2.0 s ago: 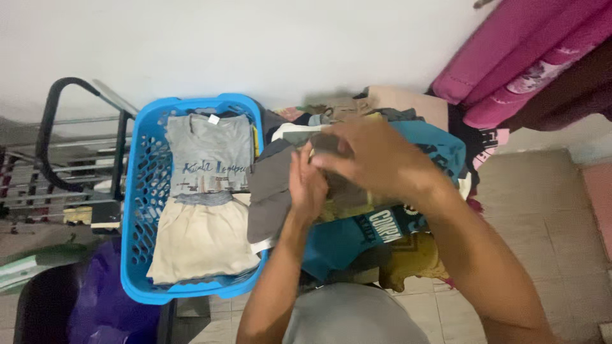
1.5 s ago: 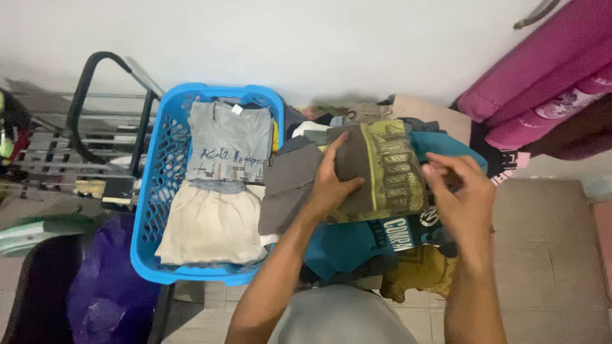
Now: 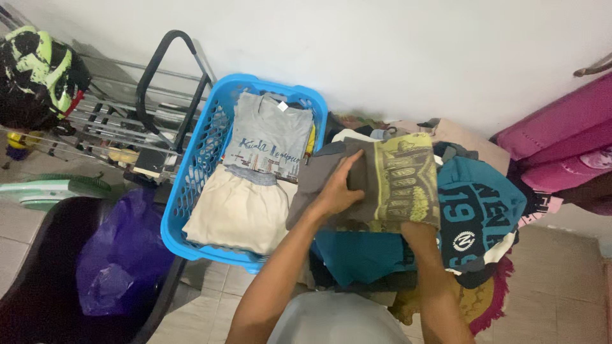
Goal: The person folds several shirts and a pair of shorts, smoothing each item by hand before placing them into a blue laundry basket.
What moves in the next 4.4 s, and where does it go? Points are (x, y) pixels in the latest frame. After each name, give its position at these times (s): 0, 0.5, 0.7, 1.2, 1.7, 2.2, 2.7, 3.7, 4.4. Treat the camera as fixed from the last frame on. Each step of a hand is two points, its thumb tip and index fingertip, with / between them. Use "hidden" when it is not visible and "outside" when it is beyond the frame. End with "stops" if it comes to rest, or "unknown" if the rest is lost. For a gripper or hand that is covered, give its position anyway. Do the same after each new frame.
gray-brown T-shirt with yellow print: (375, 184) (436, 178) (430, 186) (421, 191) (430, 197) (442, 188) (277, 270) (247, 198) (277, 136)
left hand: (361, 195)/(361, 149) (397, 191)/(402, 141) (378, 193)/(380, 146) (367, 200)/(368, 155) (391, 193)/(379, 158) (417, 217)/(391, 184) (244, 280)/(270, 250) (213, 201)/(217, 199) (251, 122)/(252, 124)
right hand: (400, 201)/(406, 186) (454, 184)/(459, 164) (449, 197)/(455, 174) (434, 213)/(436, 188) (508, 192)/(517, 187) (469, 187)/(477, 175) outside (263, 182)/(265, 180) (293, 128)/(298, 133)

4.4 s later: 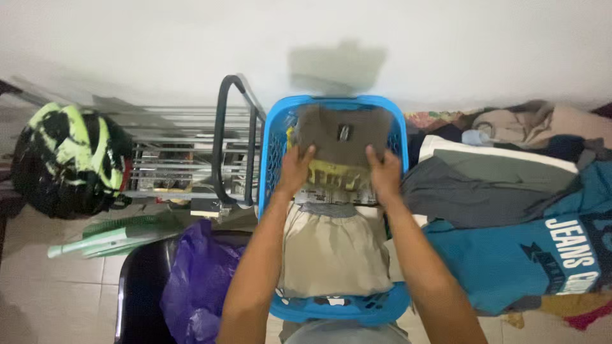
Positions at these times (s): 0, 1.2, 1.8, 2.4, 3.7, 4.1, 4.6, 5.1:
teal printed T-shirt: (535, 253) (535, 253) (535, 253) (535, 253) (567, 262) (570, 236) (532, 216) outside
left hand: (313, 147)/(311, 147) (307, 151)/(297, 146) (331, 161)/(329, 135) (332, 163)/(328, 137) outside outside outside outside
right hand: (367, 147)/(370, 150) (368, 149)/(371, 158) (326, 156)/(335, 134) (327, 160)/(343, 138) outside outside outside outside

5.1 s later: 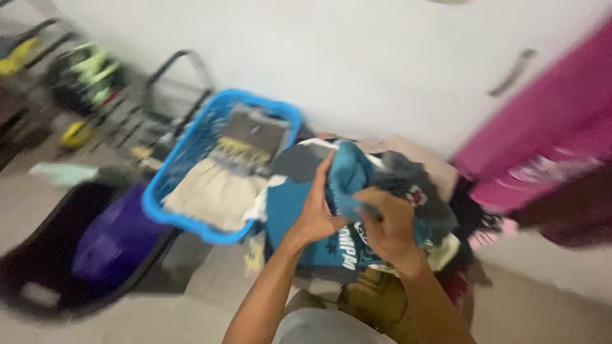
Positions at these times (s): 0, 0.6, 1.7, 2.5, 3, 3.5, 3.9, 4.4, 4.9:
teal printed T-shirt: (330, 205) (231, 296) outside (170, 324) (342, 325) (507, 274) (319, 168) (323, 193) (334, 196)
left hand: (356, 209)/(336, 157) (194, 314)/(189, 311) outside outside/(93, 340) (258, 266)/(260, 257) (413, 96)/(419, 100) (273, 74)/(281, 71) (244, 193)/(238, 181) (234, 203)/(225, 194)
right hand: (363, 199)/(366, 194) (273, 292)/(261, 282) (165, 296)/(163, 290) (246, 300)/(259, 277) (461, 339)/(459, 320) unknown

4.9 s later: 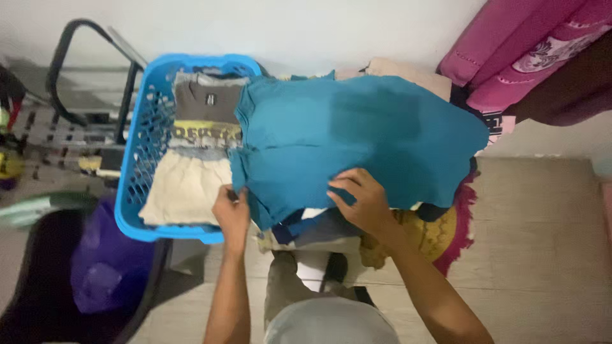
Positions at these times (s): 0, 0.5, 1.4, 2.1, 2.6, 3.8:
teal printed T-shirt: (349, 148) (361, 147) (312, 156) (349, 83) (340, 121) (340, 132)
left hand: (245, 191)/(230, 185) (221, 188)/(221, 162) (153, 78)/(162, 87) (175, 113)/(184, 112) (183, 128)/(203, 128) (189, 156)/(190, 148)
right hand: (329, 194)/(329, 182) (423, 207)/(416, 180) (535, 93)/(535, 79) (525, 122)/(523, 103) (491, 134)/(500, 119) (488, 158)/(495, 133)

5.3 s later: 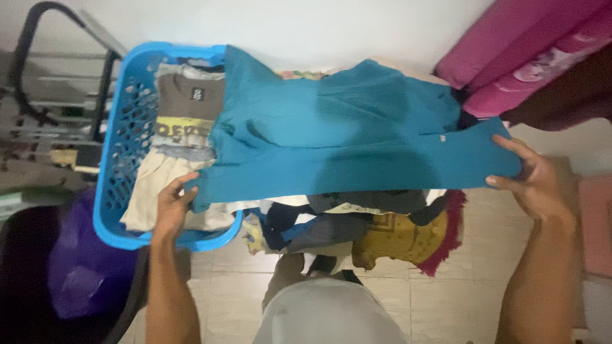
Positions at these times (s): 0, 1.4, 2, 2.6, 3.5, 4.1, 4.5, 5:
teal printed T-shirt: (344, 139) (415, 65) (377, 132) (370, 134) (354, 133) (342, 126) (344, 122) (339, 122)
left hand: (200, 188)/(196, 173) (197, 17)/outside (229, 165)/(220, 140) (240, 169)/(232, 145) (239, 162)/(211, 151) (272, 161)/(235, 145) (264, 159)/(232, 140) (225, 136)/(235, 125)
right hand: (481, 183)/(491, 140) (591, 96)/outside (515, 201)/(520, 154) (492, 202)/(500, 157) (451, 153)/(469, 125) (286, 107)/(289, 84) (297, 119)/(314, 85) (312, 140)/(286, 121)

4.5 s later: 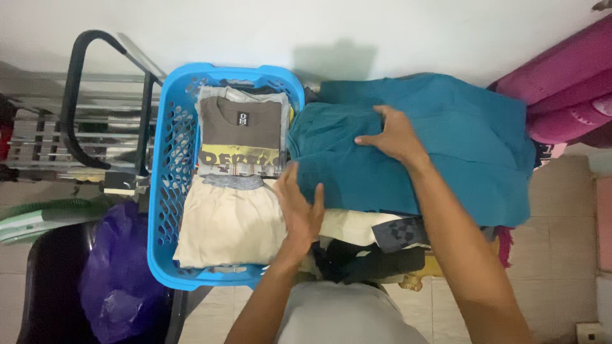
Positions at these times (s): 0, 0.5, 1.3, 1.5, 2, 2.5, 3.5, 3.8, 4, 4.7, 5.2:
teal printed T-shirt: (416, 148) (416, 151) (419, 153) (428, 158) (420, 152) (431, 159) (453, 163) (462, 141) (526, 75) (448, 159) (418, 166)
left hand: (323, 185)/(288, 165) (281, 160)/(287, 145) (309, 200)/(306, 157) (308, 195)/(299, 155) (285, 166)/(288, 171) (280, 182)/(275, 182) (325, 183)/(310, 169) (341, 122)/(310, 98) (341, 44)/(289, 4) (306, 188)/(257, 167) (305, 207)/(264, 186)
right hand: (355, 138)/(374, 100) (381, 168)/(355, 148) (394, 164)/(383, 166) (400, 159)/(395, 145) (375, 163)/(385, 145) (477, 212)/(483, 210) (546, 216)/(562, 212) (590, 161)/(604, 146) outside (570, 194)/(597, 174) (503, 216)/(525, 198)

